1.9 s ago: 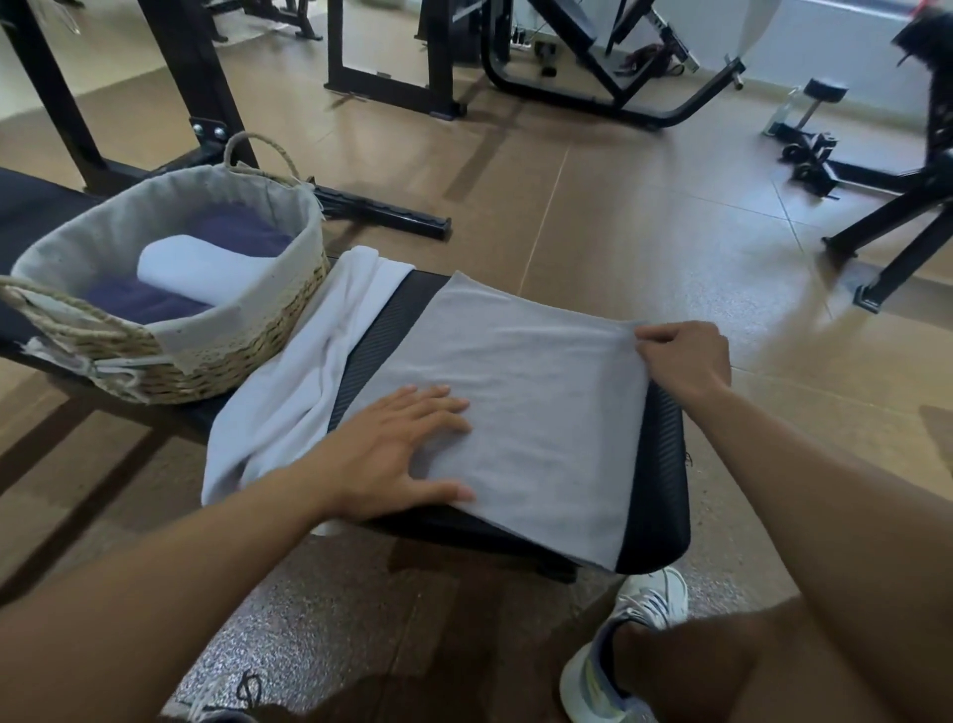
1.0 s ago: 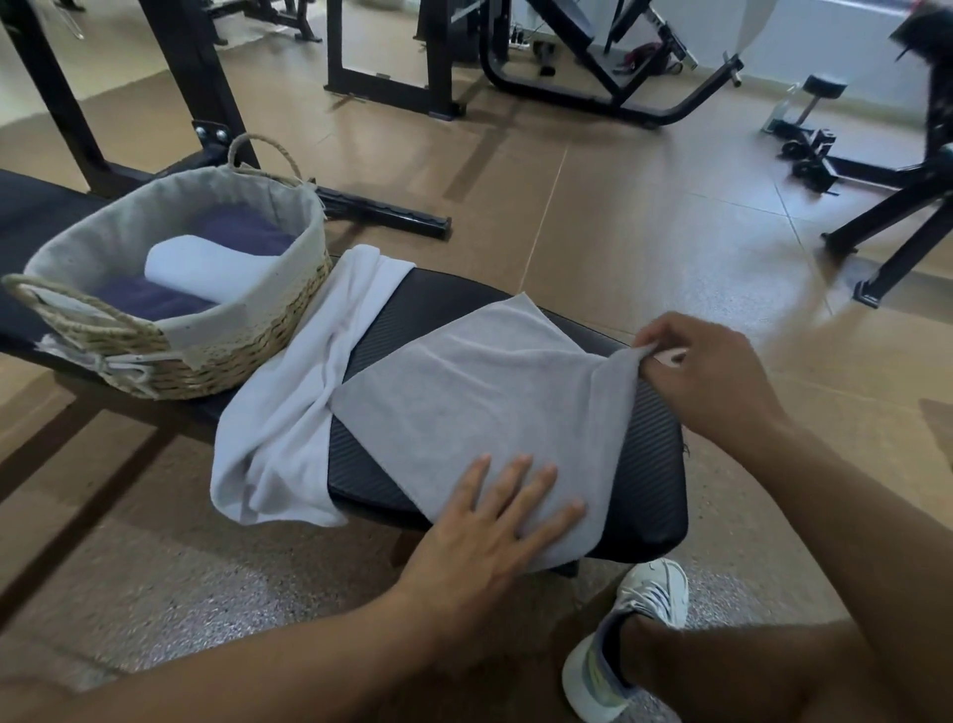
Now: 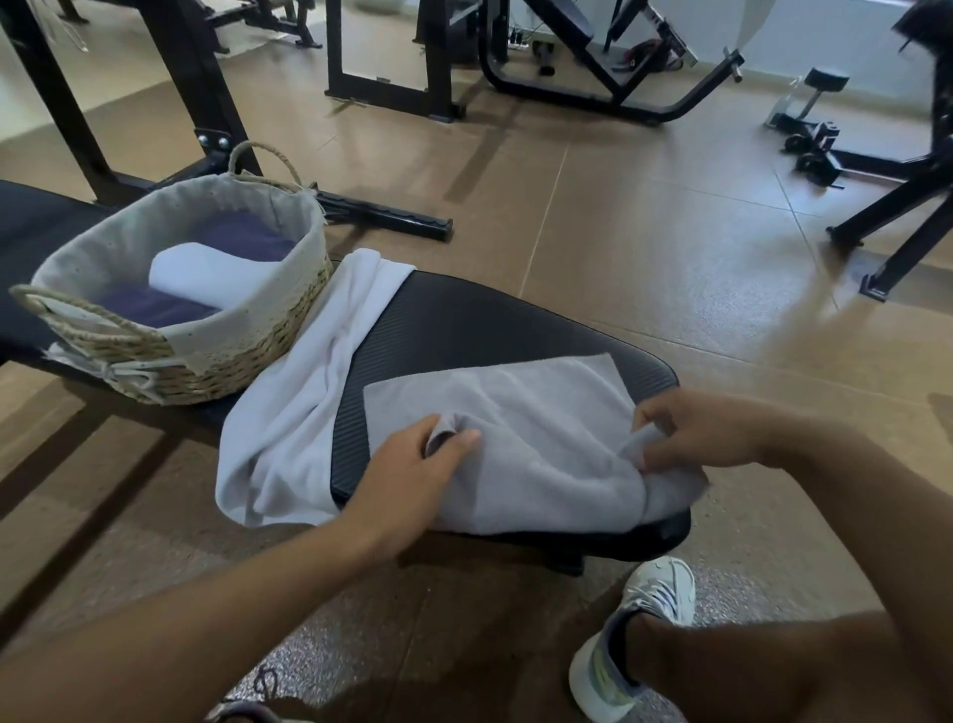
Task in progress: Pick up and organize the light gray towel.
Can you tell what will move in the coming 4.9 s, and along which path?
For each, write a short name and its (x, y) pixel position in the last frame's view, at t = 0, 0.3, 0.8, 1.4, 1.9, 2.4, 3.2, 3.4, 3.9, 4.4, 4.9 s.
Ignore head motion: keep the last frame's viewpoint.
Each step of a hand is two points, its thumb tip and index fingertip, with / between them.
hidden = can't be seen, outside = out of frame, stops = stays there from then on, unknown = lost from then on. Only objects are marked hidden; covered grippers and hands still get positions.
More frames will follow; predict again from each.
light gray towel: (536, 444) (531, 471) (530, 443) (525, 440) (521, 439) (520, 443) (521, 453) (515, 429) (502, 364) (507, 408) (503, 416)
left hand: (479, 421)/(445, 467) (439, 458)/(436, 477) (394, 418)/(405, 390) (375, 390)/(387, 384) (368, 384)/(377, 368) (417, 394)/(387, 405) (422, 386)/(411, 410) (411, 363)/(398, 387) (377, 396)/(382, 387) (352, 437)/(378, 438) (461, 377)/(464, 339)
right hand: (635, 460)/(643, 451) (629, 445)/(638, 441) (636, 380)/(642, 381) (622, 374)/(631, 379) (600, 373)/(612, 362) (577, 365)/(604, 386) (620, 384)/(628, 417) (614, 349)/(626, 381) (635, 387)/(629, 383) (638, 489)/(640, 474) (495, 384)/(485, 352)

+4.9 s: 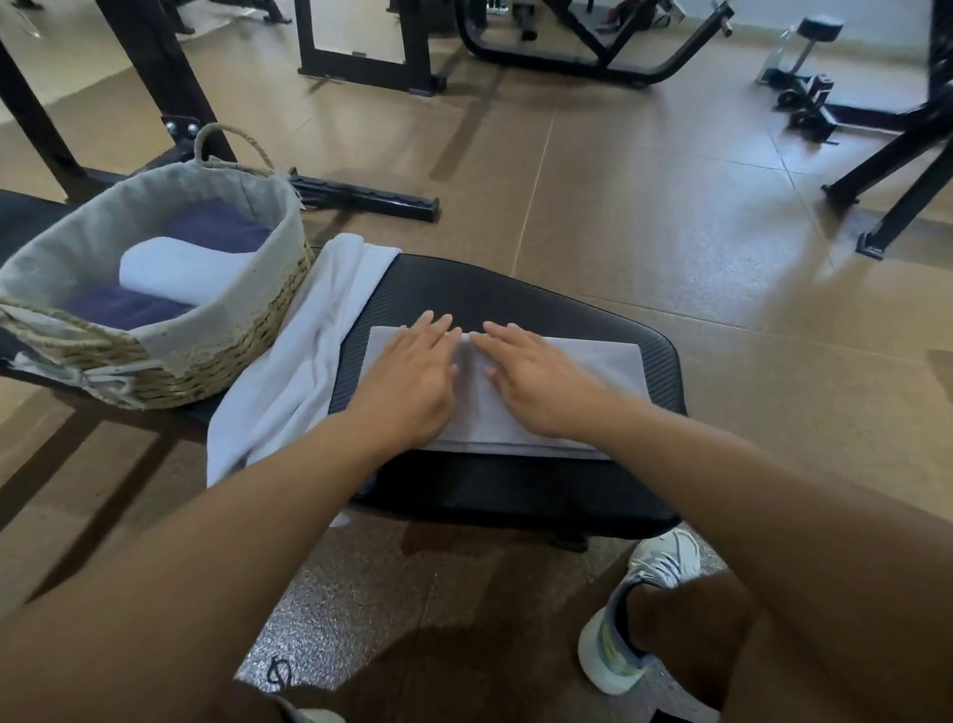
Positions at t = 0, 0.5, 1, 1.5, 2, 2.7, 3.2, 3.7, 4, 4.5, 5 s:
light gray towel: (499, 400) (496, 390) (514, 394) (522, 397) (547, 397) (466, 437) (448, 440) (437, 436) (433, 436) (423, 429) (429, 425)
left hand: (453, 362)/(454, 323) (462, 386)/(445, 328) (459, 394)/(440, 332) (486, 381)/(473, 324) (521, 430)/(484, 350) (392, 382)/(403, 373) (368, 392)/(378, 384) (396, 405)/(375, 376) (394, 415)/(391, 383) (373, 399)/(370, 348) (367, 386)/(386, 343)
right hand: (489, 367)/(477, 334) (491, 392)/(501, 336) (577, 366)/(591, 334) (609, 370)/(642, 371) (618, 300)/(624, 314) (440, 359)/(452, 340) (381, 375)/(401, 361) (417, 357)/(402, 346) (406, 400)/(411, 349) (388, 466)/(407, 360) (385, 461)/(406, 356)

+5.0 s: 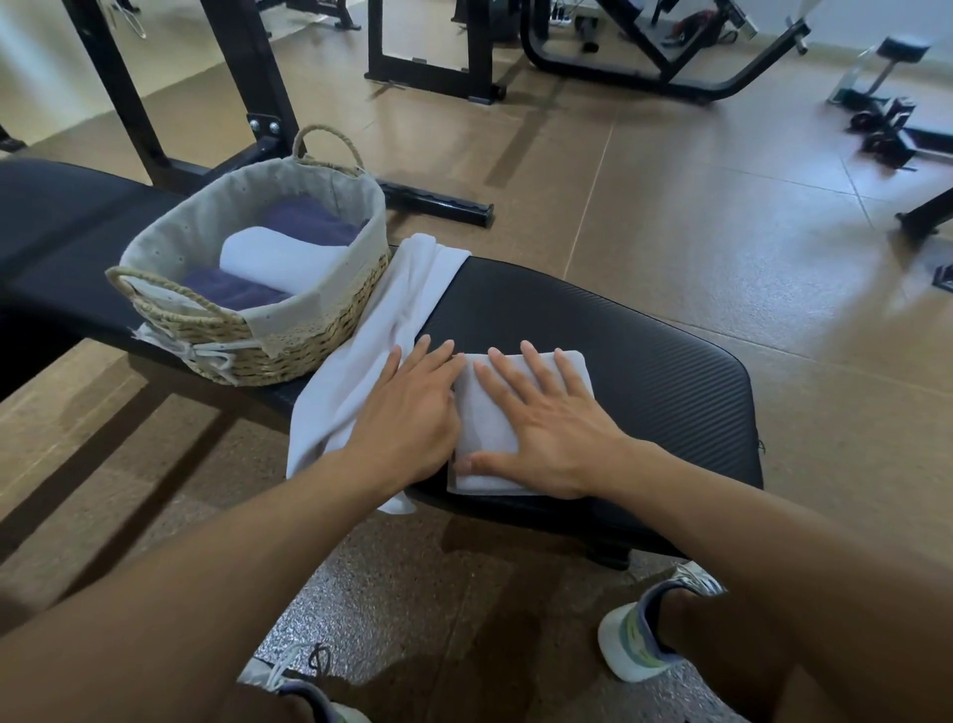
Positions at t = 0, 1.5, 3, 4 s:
light gray towel: (499, 425) (538, 427) (537, 409) (548, 429)
left hand: (443, 381)/(460, 342) (518, 410)/(496, 356) (494, 396)/(497, 369) (527, 436)/(506, 401)
right hand: (460, 456)/(480, 356) (554, 391)/(592, 392) (572, 387)/(560, 364) (567, 433)/(557, 388)

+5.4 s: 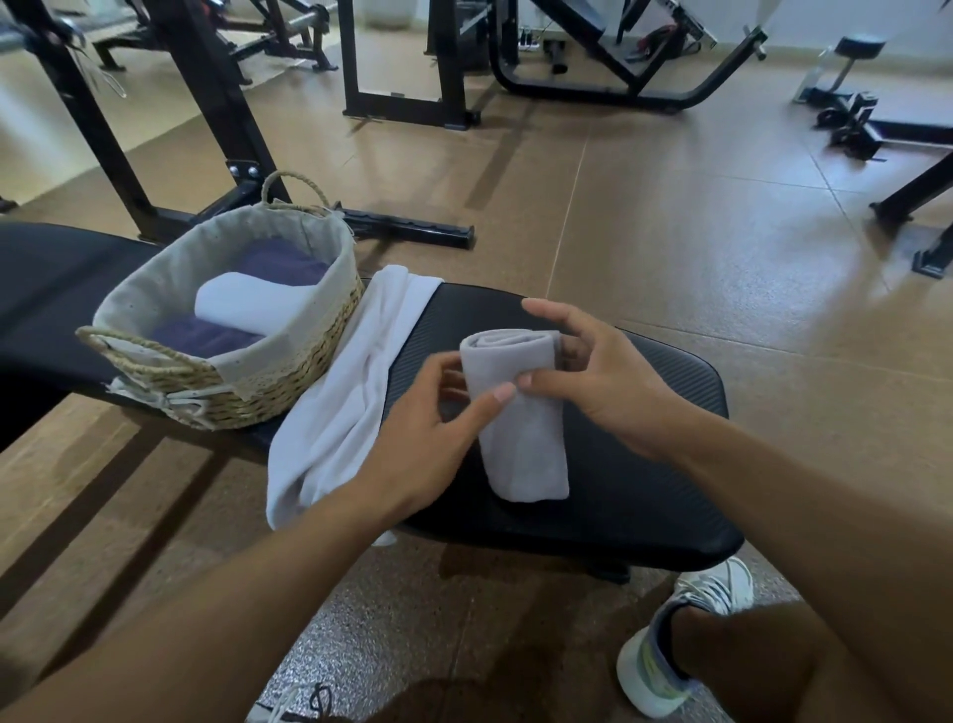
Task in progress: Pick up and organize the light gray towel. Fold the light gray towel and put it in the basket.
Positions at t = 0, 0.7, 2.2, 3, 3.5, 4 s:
light gray towel: (518, 417) (472, 423) (366, 382) (197, 317) (172, 313) (168, 314)
left hand: (506, 390)/(486, 366) (440, 364)/(438, 365) (252, 328)/(237, 293) (197, 348)/(190, 338) (192, 340)/(166, 322) (196, 339)/(165, 314)
right hand: (523, 386)/(523, 306) (464, 396)/(473, 330) (364, 352)/(369, 297) (185, 293)/(210, 317) (190, 320)/(188, 280) (196, 322)/(192, 283)

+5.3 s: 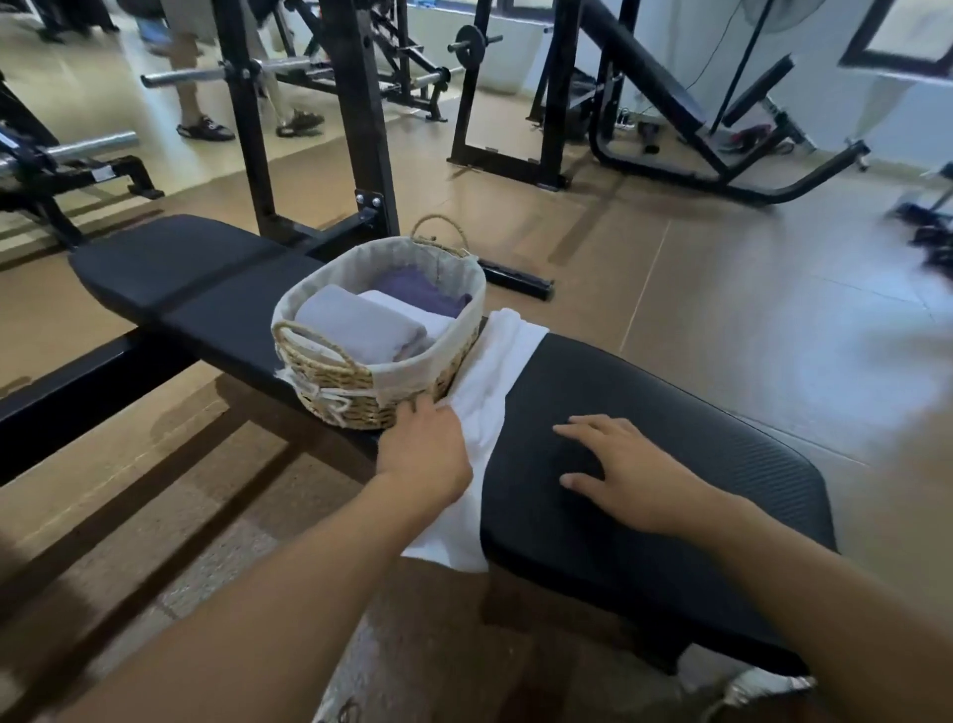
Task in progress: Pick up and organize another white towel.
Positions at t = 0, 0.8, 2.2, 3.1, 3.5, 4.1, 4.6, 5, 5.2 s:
white towel: (479, 417) (569, 467) (616, 519) (621, 543) (582, 535) (586, 536) (634, 510) (618, 528) (627, 549)
left hand: (450, 448)/(443, 421) (561, 482)/(564, 492) (499, 372)/(489, 410) (590, 424)/(590, 423) (538, 388)/(542, 389) (526, 393)/(526, 396) (497, 373)/(499, 380) (575, 406)/(559, 436) (614, 437)/(610, 457)
right hand: (562, 475)/(553, 421) (625, 482)/(630, 486) (688, 417)/(729, 434) (605, 445)/(605, 439) (634, 505)/(632, 501) (643, 484)/(657, 480) (798, 395)/(805, 397) (659, 443)/(697, 449) (623, 457)/(645, 451)

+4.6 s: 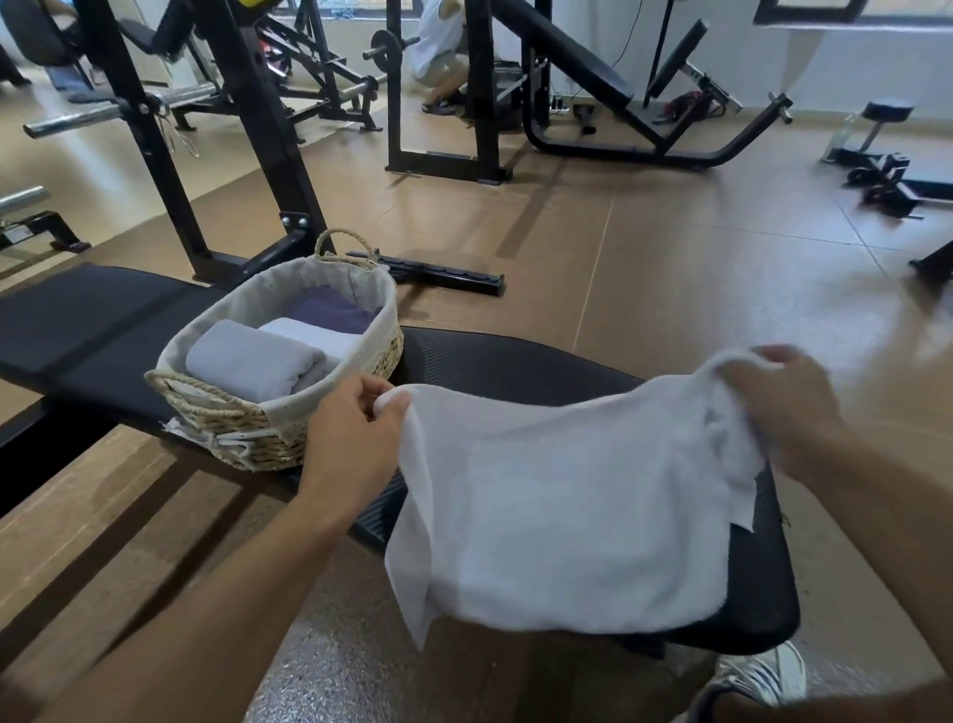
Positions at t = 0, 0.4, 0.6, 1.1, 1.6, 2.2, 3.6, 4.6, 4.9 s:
white towel: (573, 507) (551, 531) (558, 552) (553, 546) (552, 550) (558, 557) (593, 548) (516, 557) (504, 538)
left hand: (400, 389)/(403, 396) (478, 413)/(466, 447) (516, 441)/(515, 463) (520, 444)/(525, 450) (530, 451)/(542, 446) (519, 452)/(532, 445) (556, 517)/(554, 530) (376, 386)/(382, 400) (360, 404)/(383, 422)
right hand: (716, 362)/(724, 362) (567, 438)/(608, 439) (528, 461)/(551, 451) (546, 432)/(552, 421) (519, 453)/(531, 425) (519, 463)/(517, 429) (593, 493)/(562, 450) (660, 435)/(684, 459) (671, 421)/(698, 418)

